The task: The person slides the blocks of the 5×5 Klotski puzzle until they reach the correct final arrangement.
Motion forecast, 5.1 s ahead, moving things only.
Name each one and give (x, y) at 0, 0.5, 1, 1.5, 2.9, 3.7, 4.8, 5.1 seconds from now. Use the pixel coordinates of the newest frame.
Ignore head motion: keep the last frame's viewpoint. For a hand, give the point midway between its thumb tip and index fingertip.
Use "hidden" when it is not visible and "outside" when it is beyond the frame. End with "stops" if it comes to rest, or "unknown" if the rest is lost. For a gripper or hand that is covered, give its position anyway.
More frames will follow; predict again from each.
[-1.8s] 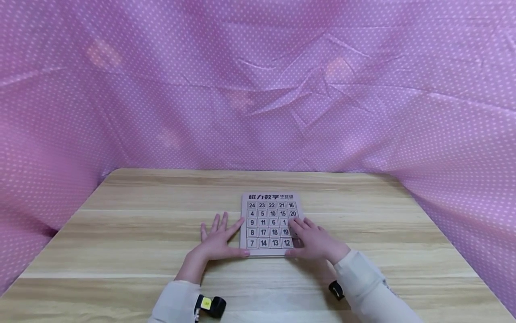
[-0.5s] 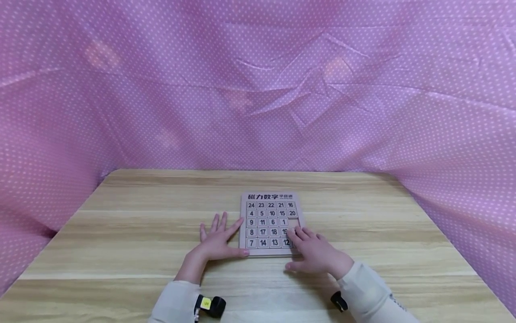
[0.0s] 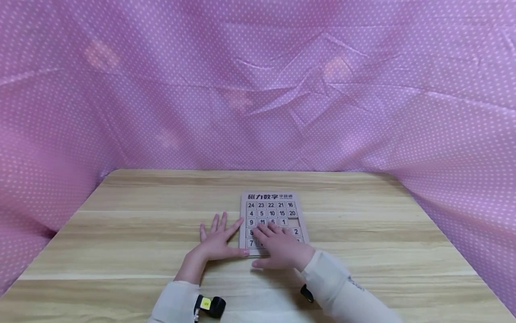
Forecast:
number 11 tile: (262, 222) (263, 222) (267, 221) (271, 221) (274, 224) stops
number 6 tile: (273, 222) (275, 222) (278, 221) (282, 221) stops
number 1 tile: (284, 222) (285, 222) (288, 221) (292, 220) (298, 230) stops
number 9 tile: (252, 223) (253, 223) (257, 222) (261, 221) stops

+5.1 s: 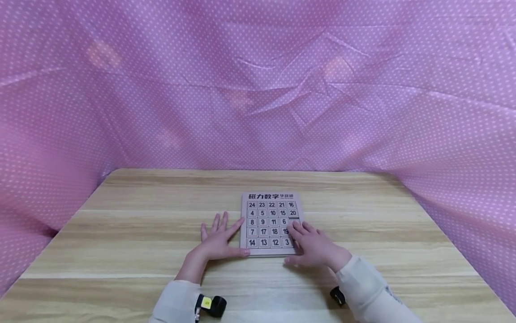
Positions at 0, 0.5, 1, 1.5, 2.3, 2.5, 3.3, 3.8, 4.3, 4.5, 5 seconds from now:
number 11 tile: (273, 222) (273, 222) (273, 222) (273, 222) (282, 220) stops
number 6 tile: (284, 222) (284, 222) (284, 222) (284, 222) (292, 222) stops
number 14 tile: (252, 242) (252, 242) (252, 242) (252, 242) (252, 242) (252, 242) (251, 237) (252, 233) stops
number 7 tile: (252, 231) (252, 231) (252, 231) (252, 231) (252, 231) (252, 231) (251, 228) (252, 224) (253, 220) stops
number 8 tile: (252, 223) (252, 223) (252, 223) (251, 222) (261, 221) stops
number 9 tile: (263, 222) (263, 222) (263, 222) (263, 222) (271, 220) stops

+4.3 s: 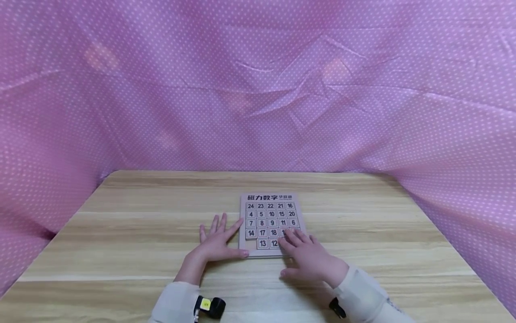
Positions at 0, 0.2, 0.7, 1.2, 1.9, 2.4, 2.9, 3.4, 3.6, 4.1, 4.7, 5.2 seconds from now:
number 11 tile: (283, 223) (283, 223) (283, 223) (283, 223) (283, 223) (283, 223) (283, 223) (283, 223) (283, 223) (284, 218) (289, 219) (294, 219)
number 13 tile: (263, 243) (263, 243) (258, 244) (254, 244) (253, 240) stops
number 7 tile: (251, 223) (251, 223) (251, 223) (251, 223) (251, 223) (251, 223) (251, 223) (251, 223) (251, 223) (253, 219) (259, 219) (263, 219)
number 8 tile: (262, 223) (262, 223) (262, 223) (262, 223) (262, 223) (262, 223) (262, 223) (262, 223) (262, 223) (263, 219) (269, 219) (273, 219)
number 9 tile: (272, 223) (272, 223) (272, 223) (272, 223) (272, 223) (272, 223) (272, 223) (272, 223) (272, 223) (274, 218) (279, 219) (284, 219)
right hand: (275, 255) (288, 258) unknown

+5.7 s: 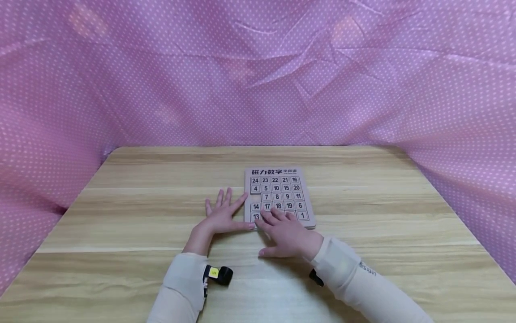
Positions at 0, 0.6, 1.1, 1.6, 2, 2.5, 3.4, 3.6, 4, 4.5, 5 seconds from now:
number 2 tile: (292, 217) (292, 217) (292, 217) (292, 217) (286, 216) (279, 216) stops
number 3 tile: (280, 217) (280, 217) (280, 217) (280, 217) (274, 217) (268, 217) stops
number 12 tile: (268, 217) (268, 217) (268, 217) (268, 217) (263, 217) (257, 217) stops
number 13 tile: (256, 217) (256, 211) (256, 207) stops

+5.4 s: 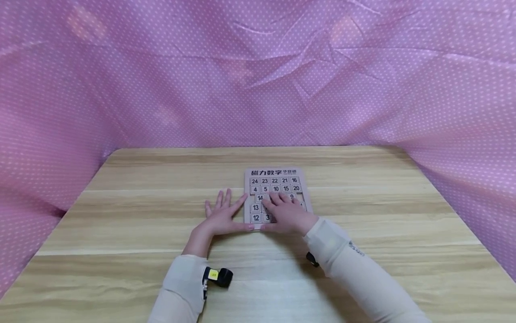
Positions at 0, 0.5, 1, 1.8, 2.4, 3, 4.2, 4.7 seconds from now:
number 12 tile: (256, 218) (256, 218) (255, 216) (255, 211) stops

